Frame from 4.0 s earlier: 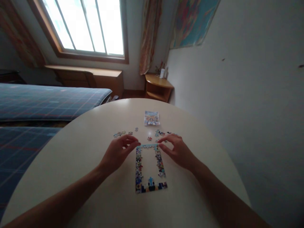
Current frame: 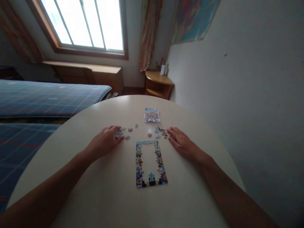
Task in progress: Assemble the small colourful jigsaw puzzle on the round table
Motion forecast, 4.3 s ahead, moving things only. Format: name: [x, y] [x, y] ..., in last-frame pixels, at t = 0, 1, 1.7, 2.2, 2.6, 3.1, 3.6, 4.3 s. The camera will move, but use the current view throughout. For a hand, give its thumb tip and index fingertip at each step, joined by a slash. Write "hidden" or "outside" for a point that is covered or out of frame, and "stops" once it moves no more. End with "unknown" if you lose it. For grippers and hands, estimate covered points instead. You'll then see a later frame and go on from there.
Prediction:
left hand: [122, 136]/[120, 129] [114, 138]/[114, 137] [113, 137]/[113, 135] [115, 133]/[114, 132] [112, 130]/[111, 130] [118, 130]/[117, 131] [117, 130]/[117, 131] [125, 132]/[125, 127]
right hand: [169, 138]/[167, 131] [165, 138]/[162, 131] [165, 139]/[162, 130] [165, 140]/[162, 131] [164, 140]/[162, 130] [165, 140]/[161, 131] [164, 140]/[161, 131] [162, 142]/[160, 132]

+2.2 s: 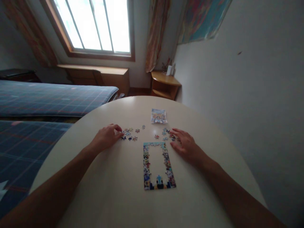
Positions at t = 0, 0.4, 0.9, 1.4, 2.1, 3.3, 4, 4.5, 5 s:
pink-orange jigsaw piece: [157, 136] [157, 136] [157, 136] [157, 136] [157, 136] [170, 135] hidden hidden hidden
left hand: [123, 133]/[121, 133] [119, 130]/[119, 131] [125, 130]/[124, 131] [125, 131]/[125, 132] [132, 133]/[133, 128] [135, 137]/[135, 129] [136, 137]/[137, 130] [140, 132]/[141, 123] [144, 128]/[144, 127]
right hand: [173, 142]/[169, 133] [172, 143]/[169, 132] [172, 143]/[169, 133] [172, 143]/[169, 133] [170, 144]/[168, 134] [171, 139]/[168, 138] [171, 136]/[170, 130] [171, 130]/[172, 125] [175, 128]/[173, 126]

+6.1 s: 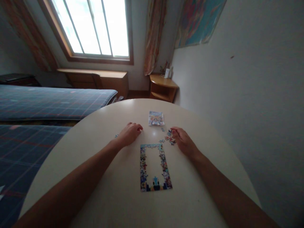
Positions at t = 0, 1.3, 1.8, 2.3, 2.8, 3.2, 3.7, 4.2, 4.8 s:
left hand: [139, 131]/[142, 130] [136, 132]/[136, 130] [124, 132]/[125, 129] [120, 135]/[121, 134] [127, 139]/[128, 138] [128, 139]/[130, 138] [119, 136]/[120, 136] [128, 139]/[128, 139] [129, 139]/[129, 140]
right hand: [173, 131]/[170, 129] [165, 141]/[162, 138] [179, 134]/[174, 132] [178, 136]/[176, 136] stops

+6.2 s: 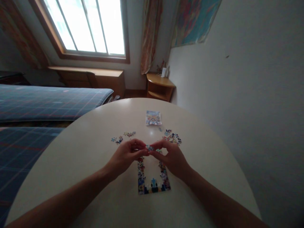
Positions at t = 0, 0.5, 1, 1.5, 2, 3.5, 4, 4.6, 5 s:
light blue jigsaw piece: [149, 148] [149, 150] [157, 144] [156, 149] stops
left hand: [149, 150]/[145, 148] [149, 149]/[146, 149] [150, 161]/[154, 157] [151, 166]/[156, 156] [152, 170]/[158, 155] [154, 170]/[157, 154] [154, 172]/[158, 156] [154, 171]/[160, 154] [153, 170]/[160, 152]
right hand: [150, 152]/[150, 148] [150, 154]/[149, 151] [158, 143]/[157, 142] [155, 148]/[154, 148] [159, 145]/[158, 146] [157, 150]/[155, 148] [159, 150]/[157, 150] [159, 152]/[156, 152] [159, 153]/[156, 152]

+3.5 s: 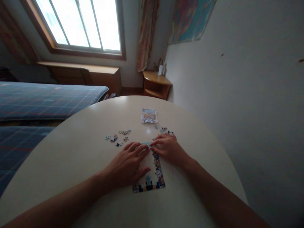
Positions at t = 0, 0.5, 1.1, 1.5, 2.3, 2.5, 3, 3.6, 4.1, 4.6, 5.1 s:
light blue jigsaw piece: hidden hidden [155, 139] [155, 139] [155, 139] [155, 139] [155, 139] [155, 139] [157, 141] [157, 140] [144, 145]
left hand: [148, 168]/[152, 152] [149, 169]/[153, 153] [149, 169]/[155, 152] [148, 168]/[156, 150] [149, 168]/[152, 149] [147, 168]/[152, 149] [147, 167]/[151, 149] [146, 164]/[151, 150] [141, 152]/[144, 144] [139, 148]/[142, 142] [142, 148]/[143, 144]
right hand: [152, 148]/[150, 146] [155, 147]/[152, 148] [155, 150]/[151, 150] [155, 151]/[151, 149] [169, 133]/[168, 131] [168, 132]/[167, 130] [175, 135]/[173, 133] [162, 137]/[160, 135] [159, 141]/[158, 140] [160, 143]/[155, 139] [145, 146]/[146, 144]

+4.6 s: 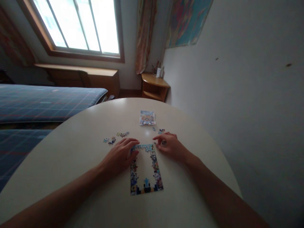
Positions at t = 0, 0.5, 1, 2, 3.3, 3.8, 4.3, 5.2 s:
light blue jigsaw piece: [155, 141] [142, 146] [145, 147] [143, 150] stops
left hand: [137, 150]/[140, 144] [141, 149]/[141, 146] [138, 148]/[140, 147] [140, 150]/[141, 150] [139, 162]/[143, 152] [138, 161]/[143, 154] [122, 138]/[124, 134] [115, 146]/[115, 145]
right hand: [158, 145]/[153, 141] [143, 148]/[144, 146] [149, 146]/[146, 145] [147, 152]/[144, 152] [147, 152]/[144, 152] [145, 151]/[146, 151] [149, 146]/[147, 144] [160, 138]/[157, 136]

